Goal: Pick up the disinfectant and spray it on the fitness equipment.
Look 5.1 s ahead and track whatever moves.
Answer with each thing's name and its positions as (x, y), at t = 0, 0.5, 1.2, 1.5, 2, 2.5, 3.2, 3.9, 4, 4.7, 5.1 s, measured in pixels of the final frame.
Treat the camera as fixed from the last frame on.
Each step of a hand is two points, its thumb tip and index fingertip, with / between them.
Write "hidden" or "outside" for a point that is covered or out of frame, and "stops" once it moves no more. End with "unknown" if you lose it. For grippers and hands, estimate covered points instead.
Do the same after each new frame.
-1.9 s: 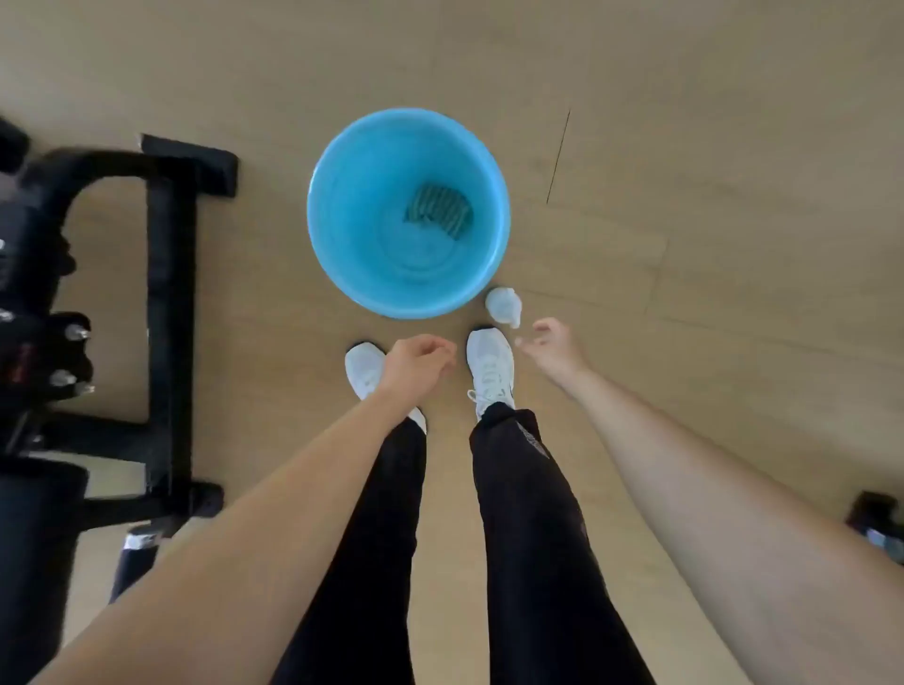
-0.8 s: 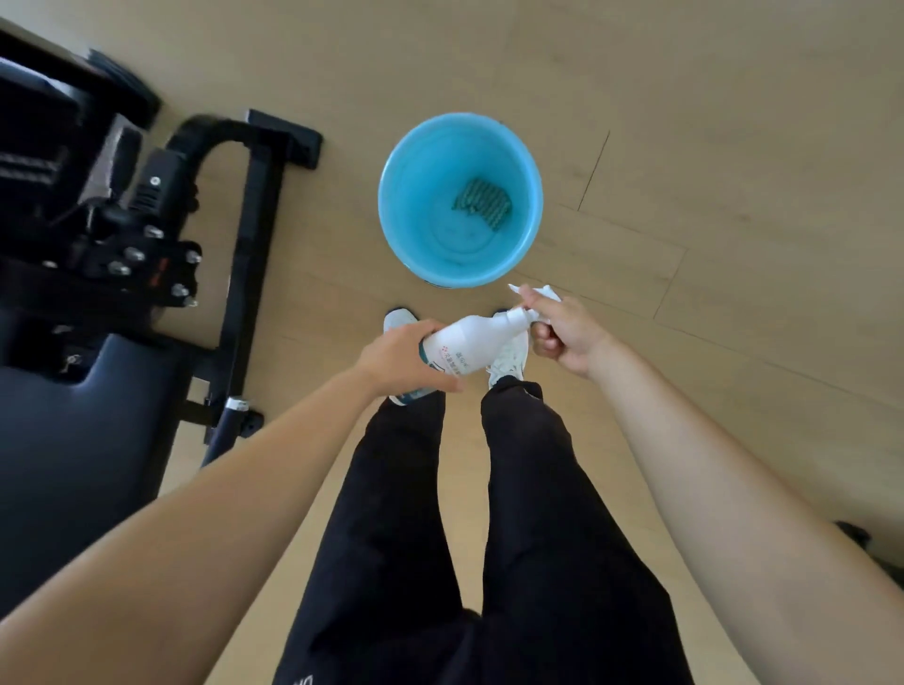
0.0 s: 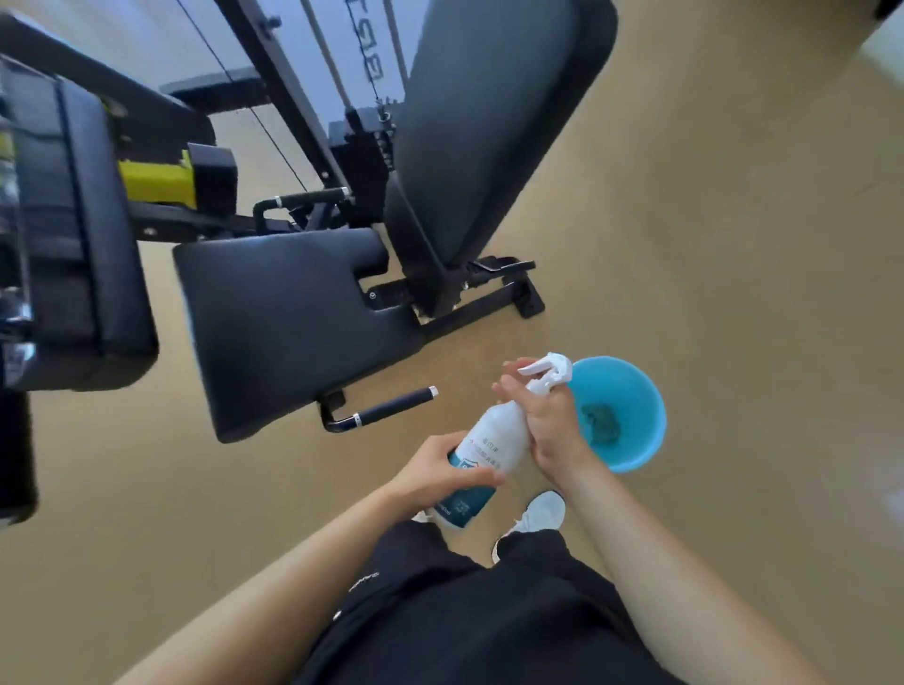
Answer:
white disinfectant spray bottle: (490, 449) (333, 407) (339, 323) (334, 310) (339, 309) (391, 306) (386, 291) (409, 256) (410, 252) (429, 268) (420, 311)
left hand: (501, 481)/(487, 466) (335, 415)/(343, 415) (345, 318)/(344, 329) (339, 312)/(335, 317) (349, 305)/(338, 305) (394, 298)/(384, 302) (392, 283)/(384, 278) (413, 260)/(415, 221) (412, 260)/(415, 216) (426, 258)/(436, 240) (419, 296)/(423, 301)
right hand: (500, 379)/(514, 367) (318, 340)/(331, 331) (312, 288)/(318, 281) (291, 288)/(287, 280) (282, 299)/(287, 291) (331, 296)/(341, 292) (344, 240)/(356, 242) (418, 169)/(435, 181) (427, 162)/(445, 172) (428, 174)/(440, 189) (411, 243)/(419, 253)

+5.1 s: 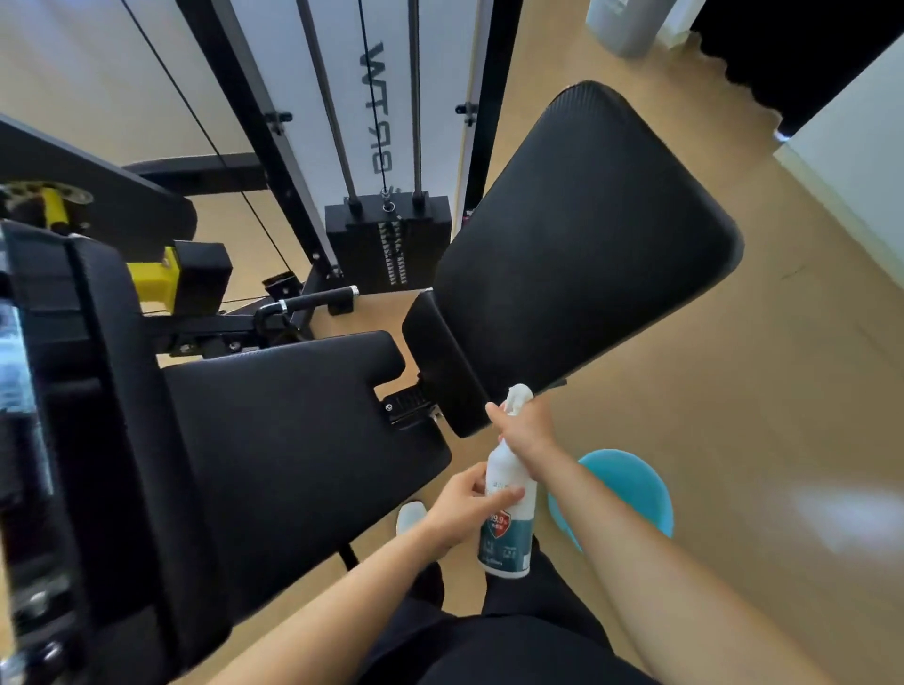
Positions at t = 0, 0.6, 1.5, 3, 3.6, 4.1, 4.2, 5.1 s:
white disinfectant spray bottle: (510, 490) (485, 455) (365, 335) (412, 426) (483, 628) outside outside outside
left hand: (525, 491)/(514, 481) (496, 454)/(492, 439) (368, 325)/(364, 331) (422, 432)/(418, 419) (503, 634)/(492, 621) outside outside outside
right hand: (487, 405)/(498, 417) (475, 374)/(482, 384) (321, 296)/(334, 299) (383, 380)/(388, 367) (426, 565)/(437, 566) (449, 632)/(464, 630) (453, 635)/(464, 630) (448, 620)/(459, 616)

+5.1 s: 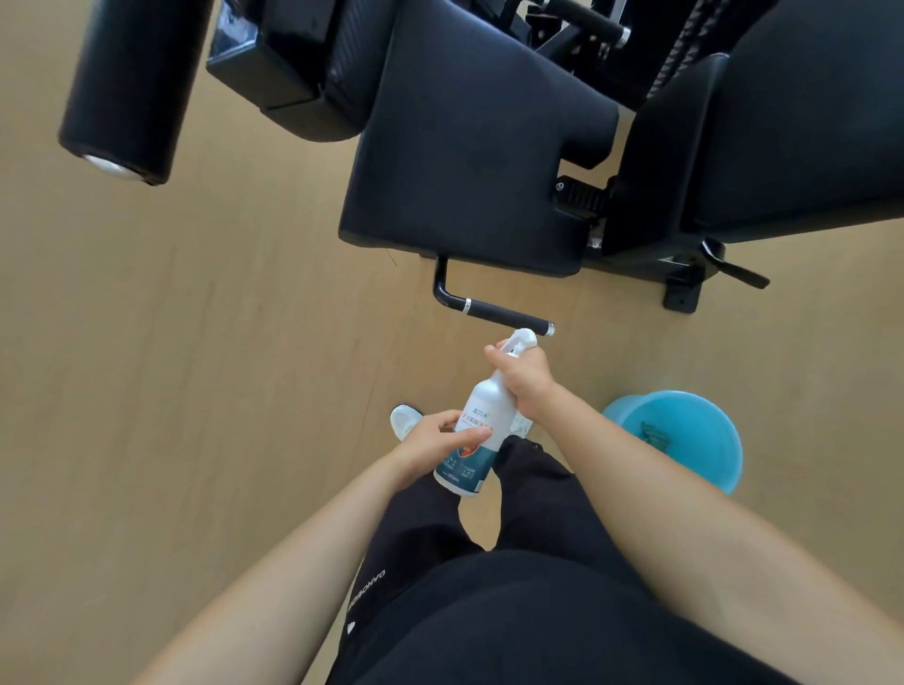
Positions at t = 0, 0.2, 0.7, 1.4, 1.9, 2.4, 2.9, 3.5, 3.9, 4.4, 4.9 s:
white disinfectant spray bottle: (482, 421) (503, 420) (490, 414) (502, 382) (392, 238) (287, 126) (251, 105) (380, 103) (519, 137) (549, 23) outside
left hand: (490, 430)/(485, 428) (510, 427)/(503, 427) (497, 434)/(488, 421) (510, 425)/(496, 396) (436, 304)/(395, 243) (283, 172)/(296, 122) outside outside outside outside outside
right hand: (488, 349)/(498, 354) (518, 354)/(524, 363) (493, 341)/(501, 353) (490, 290)/(507, 299) (292, 135)/(296, 85) outside outside outside (428, 105)/(432, 100) outside outside

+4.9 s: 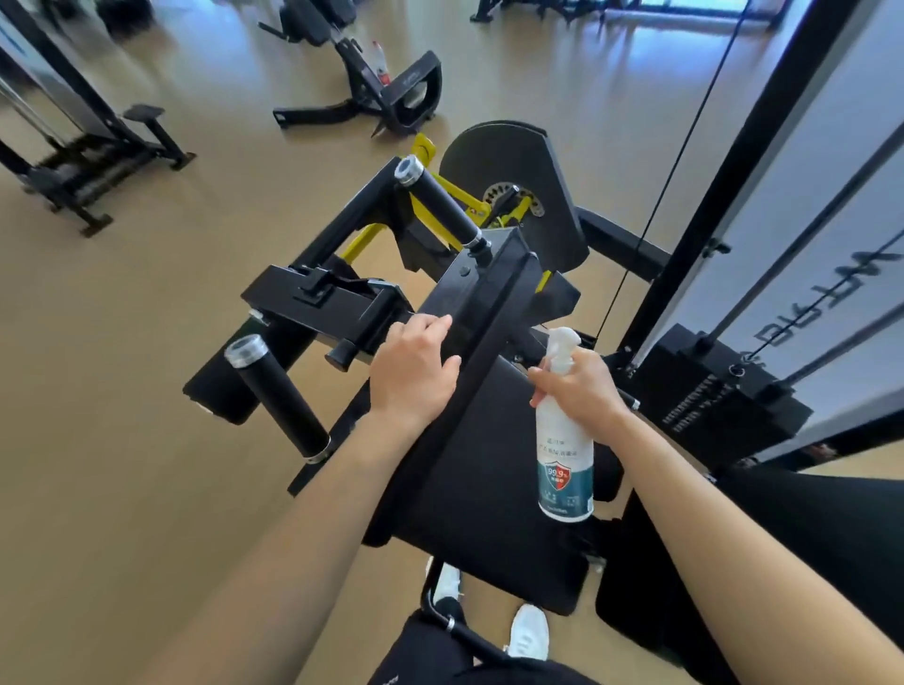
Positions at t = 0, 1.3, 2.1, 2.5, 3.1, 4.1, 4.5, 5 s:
white disinfectant spray bottle: (565, 441) (536, 332) (568, 513) (544, 606) outside (154, 424) (173, 370) (143, 327)
left hand: (453, 352)/(444, 311) (452, 339)/(445, 311) (430, 429)/(433, 400) (357, 495)/(362, 466) (177, 628)/(189, 594) (141, 421)/(153, 429) (162, 368)/(171, 370) (131, 320)/(147, 328)
right hand: (535, 368)/(544, 377) (484, 270)/(490, 263) (525, 445)/(534, 456) (487, 538)/(497, 547) (191, 615)/(202, 583) (170, 360)/(186, 375) (202, 324)/(211, 333) (181, 285)/(185, 299)

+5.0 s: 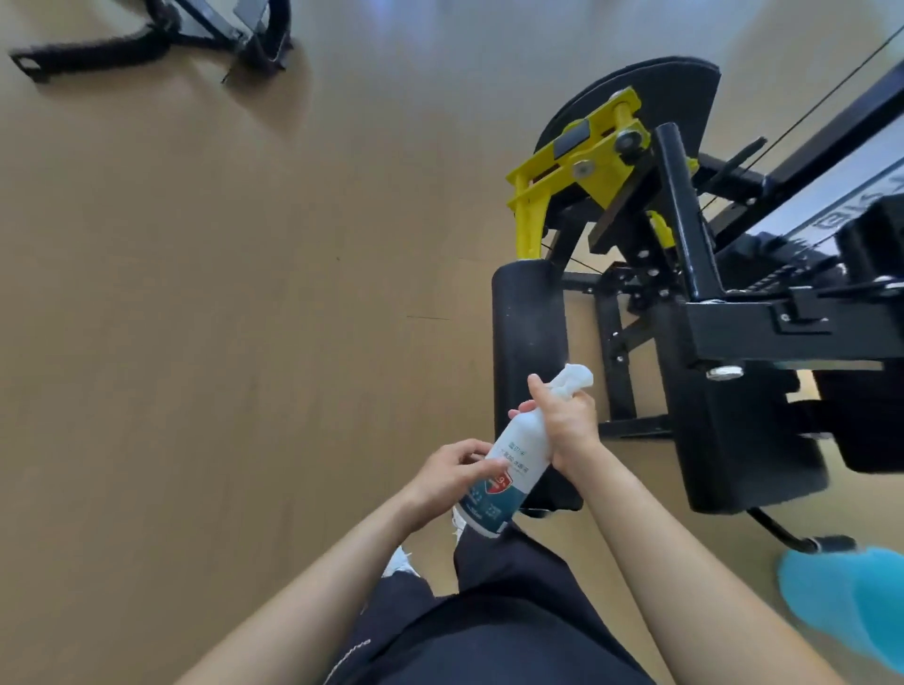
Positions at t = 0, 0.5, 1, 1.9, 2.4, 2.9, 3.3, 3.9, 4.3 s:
white disinfectant spray bottle: (516, 459) (530, 433) (528, 433) (438, 358) (418, 412) (427, 352) (440, 325) (418, 410) (416, 390)
left hand: (504, 460)/(504, 457) (486, 332)/(486, 333) (542, 301)/(566, 270) (489, 268)/(513, 261) (517, 290)/(554, 280) (473, 289)/(520, 283) (468, 280)/(505, 268) (506, 298)/(555, 282) (458, 289)/(503, 280)
right hand: (532, 378)/(538, 394) (535, 354)/(535, 375) (546, 367)/(556, 371) (501, 330)/(495, 341) (495, 419)/(480, 434) (486, 319)/(487, 332) (492, 292)/(493, 303) (492, 410)/(485, 421) (483, 369)/(477, 379)

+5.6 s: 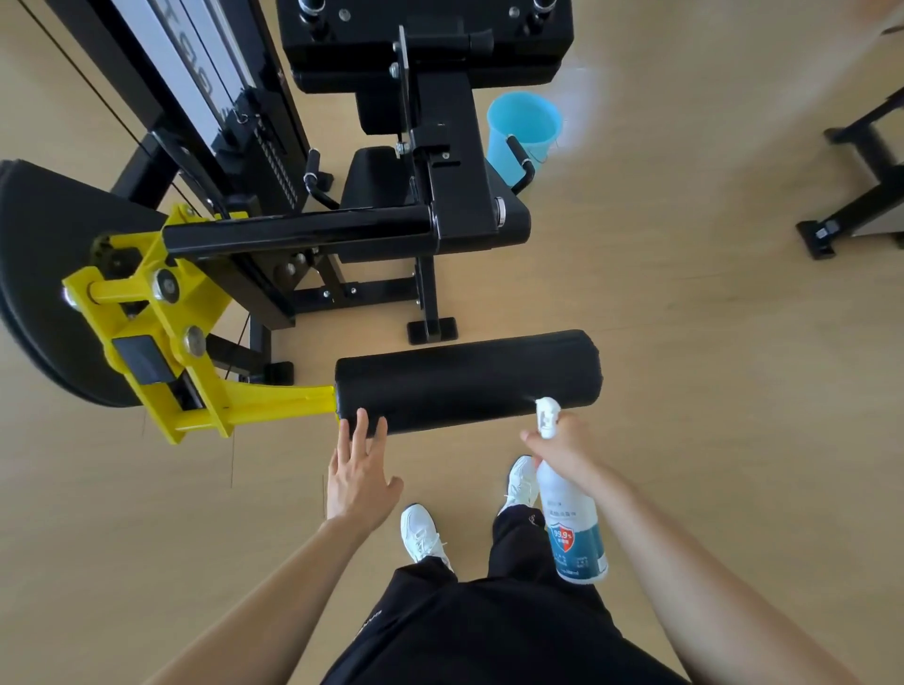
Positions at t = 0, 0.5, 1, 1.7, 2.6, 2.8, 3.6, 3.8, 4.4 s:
white disinfectant spray bottle: (568, 503) (491, 501) (572, 488) (529, 486) (564, 495) (570, 495) (548, 501) (607, 494) (801, 368)
left hand: (391, 478)/(375, 419) (369, 438)/(349, 396) (390, 440)/(370, 386) (390, 427)/(378, 386) (384, 452)/(382, 423) (390, 427)/(384, 389) (425, 456)/(411, 416) (492, 449)/(485, 419) (791, 384)/(762, 372)
right hand: (526, 431)/(541, 444) (429, 443)/(444, 439) (532, 423)/(545, 425) (485, 421)/(499, 431) (535, 424)/(547, 432) (549, 424)/(564, 427) (499, 434)/(515, 433) (565, 421)/(581, 434) (815, 297)/(829, 293)

